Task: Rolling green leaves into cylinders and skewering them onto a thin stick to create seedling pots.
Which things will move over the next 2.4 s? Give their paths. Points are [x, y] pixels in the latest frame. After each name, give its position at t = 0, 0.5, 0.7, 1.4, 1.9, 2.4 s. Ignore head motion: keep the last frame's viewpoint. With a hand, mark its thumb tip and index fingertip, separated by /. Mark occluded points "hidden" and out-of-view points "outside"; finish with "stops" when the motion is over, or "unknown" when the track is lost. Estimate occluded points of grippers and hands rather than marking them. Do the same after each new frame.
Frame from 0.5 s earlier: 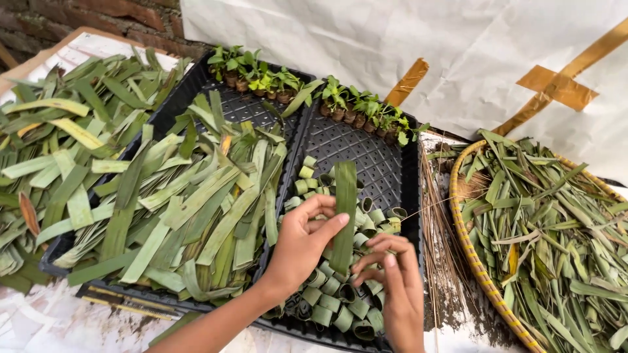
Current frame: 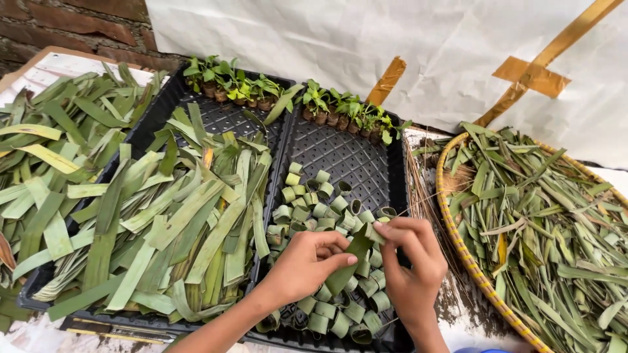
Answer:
green leaf strip: [353, 255] [339, 240] [343, 228] [331, 227] [339, 228] [346, 224]
left hand: [357, 260]/[356, 262] [343, 238]/[348, 240] [338, 232]/[341, 234] [323, 225]/[337, 209] [332, 230]/[342, 217] [328, 230]/[335, 228]
right hand: [382, 232]/[376, 230] [353, 238]/[345, 229] [359, 233]/[354, 210] [326, 250]/[327, 221] [338, 236]/[346, 240] [349, 231]/[350, 239]

